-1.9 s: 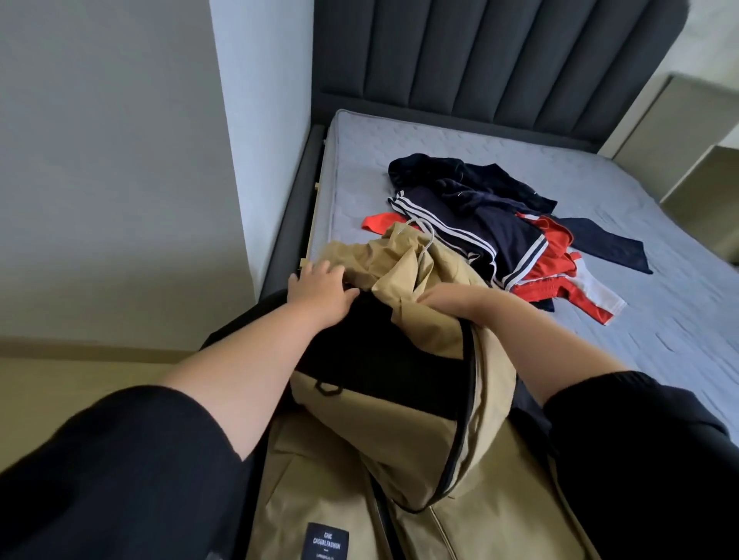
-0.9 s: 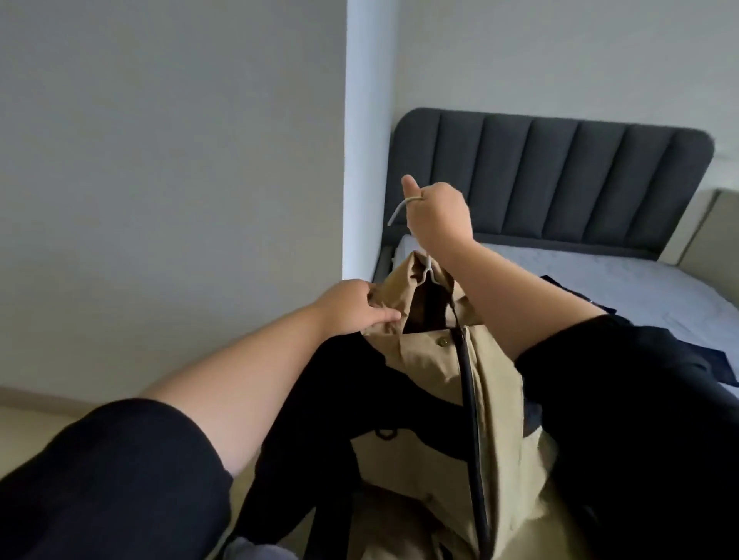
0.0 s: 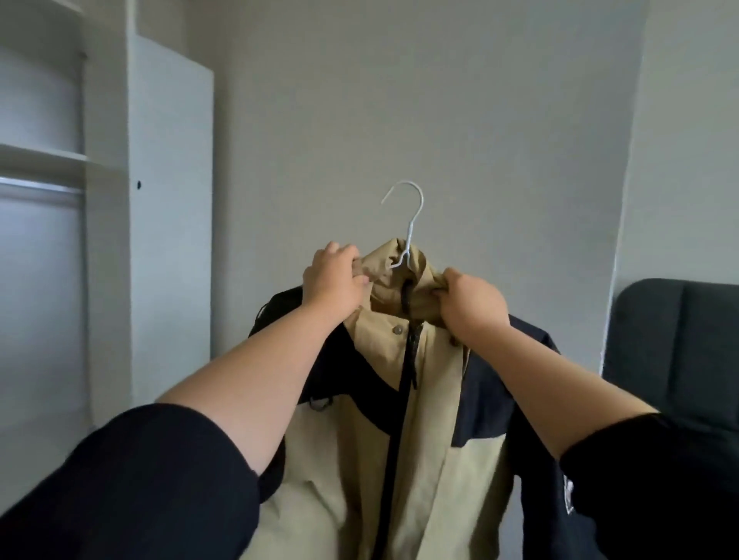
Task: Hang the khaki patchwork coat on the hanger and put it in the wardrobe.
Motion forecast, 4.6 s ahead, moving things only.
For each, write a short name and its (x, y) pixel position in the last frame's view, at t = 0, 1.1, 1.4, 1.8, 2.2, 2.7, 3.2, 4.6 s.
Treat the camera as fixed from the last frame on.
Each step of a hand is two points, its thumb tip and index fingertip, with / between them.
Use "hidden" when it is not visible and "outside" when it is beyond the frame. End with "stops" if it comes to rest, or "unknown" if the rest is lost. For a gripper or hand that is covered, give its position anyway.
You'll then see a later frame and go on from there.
khaki and black patchwork coat: (404, 427) (246, 303) (200, 284) (19, 255) outside outside outside outside
white wire hanger: (406, 248) (235, 235) (176, 198) (38, 162) outside outside outside outside
left hand: (365, 272)/(357, 266) (179, 270)/(183, 268) (100, 224)/(89, 230) outside outside outside outside outside
right hand: (444, 284)/(447, 291) (246, 266)/(252, 274) (189, 235)/(188, 244) (42, 208)/(27, 212) outside outside outside outside

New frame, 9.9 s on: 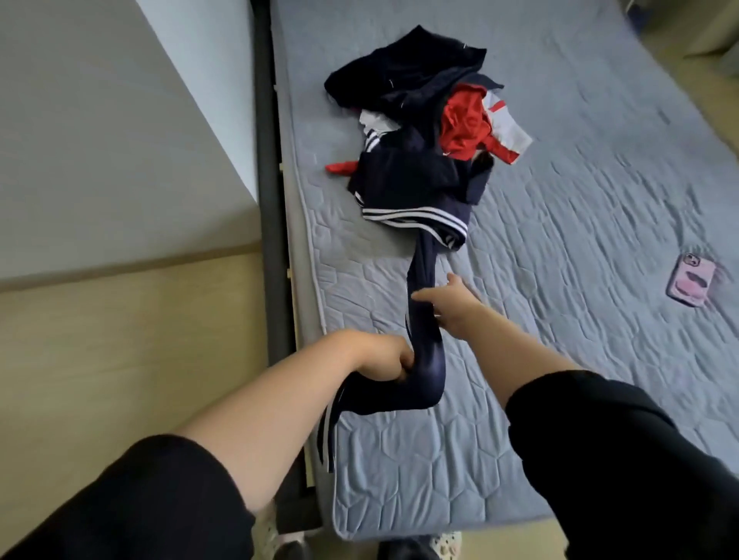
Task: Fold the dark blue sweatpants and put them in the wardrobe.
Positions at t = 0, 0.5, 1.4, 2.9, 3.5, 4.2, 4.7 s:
dark blue sweatpants with white stripes: (423, 300) (428, 323) (426, 396) (434, 392) (433, 380) (387, 383) (373, 356)
navy top with white striped trim: (416, 179) (447, 223) (487, 522) stops
left hand: (397, 373)/(404, 382) (380, 317)/(377, 263) (408, 390)/(395, 348) (413, 400)/(415, 405) (416, 412)/(428, 412) (396, 442)/(404, 472) (318, 497)/(332, 500)
right hand: (414, 297)/(437, 278) (454, 335)/(436, 347) (433, 385)/(435, 339) (450, 446)/(446, 423) (455, 413)/(462, 423) (429, 454)/(427, 402) (381, 477)/(370, 462)

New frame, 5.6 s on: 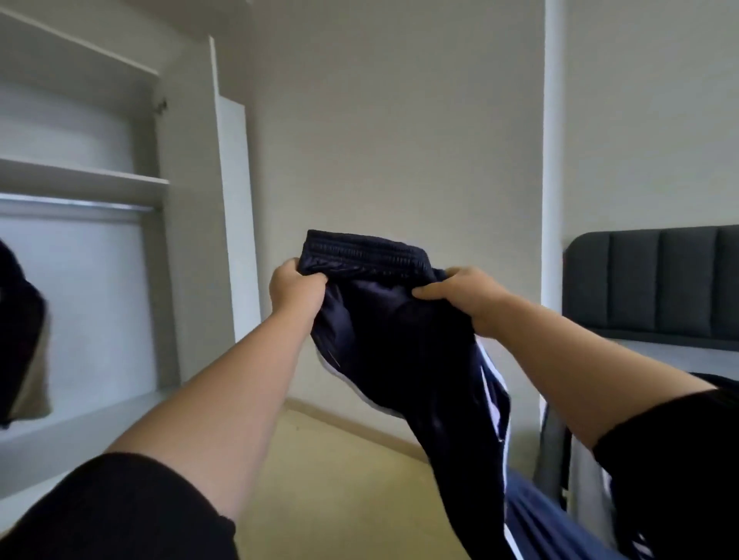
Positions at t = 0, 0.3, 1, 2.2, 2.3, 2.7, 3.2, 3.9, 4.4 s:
dark blue sweatpants with white stripes: (421, 369) (334, 358) (316, 404) (375, 444) (384, 458) (367, 449) (361, 453) (388, 452) (394, 439)
left hand: (318, 276)/(319, 275) (206, 261)/(209, 260) (292, 322)/(302, 323) (298, 318)/(300, 309) (306, 335)/(311, 330) (348, 306)/(363, 306) (357, 321)/(346, 336) (368, 326)/(367, 296) (377, 296)/(377, 299)
right hand: (411, 299)/(417, 290) (354, 292)/(359, 272) (397, 296)/(405, 281) (420, 332)/(422, 316) (407, 358)/(405, 339) (377, 344)/(362, 335) (370, 340)/(359, 330) (407, 316)/(410, 299) (419, 308)/(420, 318)

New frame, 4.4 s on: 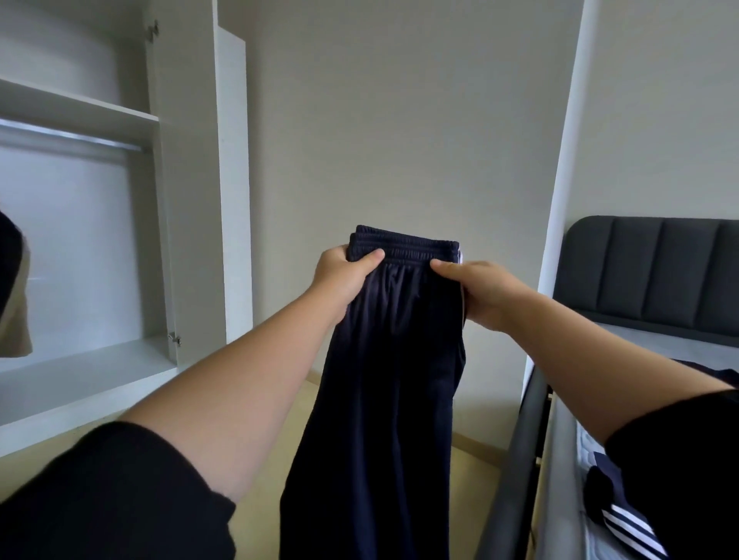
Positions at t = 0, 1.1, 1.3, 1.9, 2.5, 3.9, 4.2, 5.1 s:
dark blue sweatpants with white stripes: (387, 398) outside outside outside outside outside outside outside
left hand: (381, 250)/(381, 253) outside outside outside outside outside outside outside
right hand: (425, 266)/(424, 278) outside outside outside outside outside outside outside

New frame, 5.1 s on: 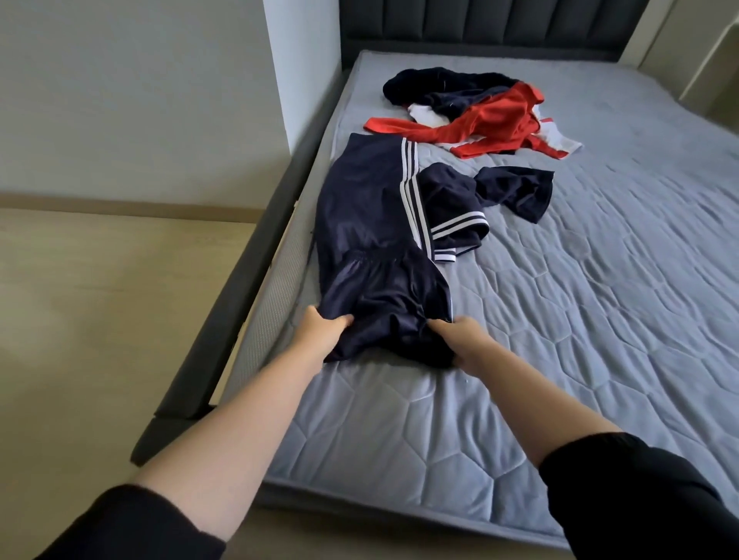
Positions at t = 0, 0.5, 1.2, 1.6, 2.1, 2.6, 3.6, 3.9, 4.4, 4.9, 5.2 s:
dark blue sweatpants with white stripes: (375, 254) (401, 321) (392, 325) (389, 326) (390, 322) (387, 341) (395, 300) (397, 333) (400, 305) (397, 323) (398, 321)
left hand: (352, 313)/(331, 311) (371, 339)/(350, 357) (312, 340)/(306, 300) (386, 388)/(389, 351) (406, 398)/(406, 368) (355, 433)/(383, 434) (367, 389)/(369, 345) (366, 395)/(385, 371) (349, 316)/(355, 321) (367, 356)/(369, 365) (337, 341)/(335, 356)
right hand: (421, 322)/(424, 330) (472, 362)/(470, 371) (448, 358)/(465, 321) (429, 368)/(434, 333) (446, 420)/(416, 389) (471, 425)/(469, 421) (469, 324)/(467, 319) (470, 374)/(460, 367) (463, 315)/(444, 326) (441, 342)/(449, 356) (453, 340)/(463, 350)

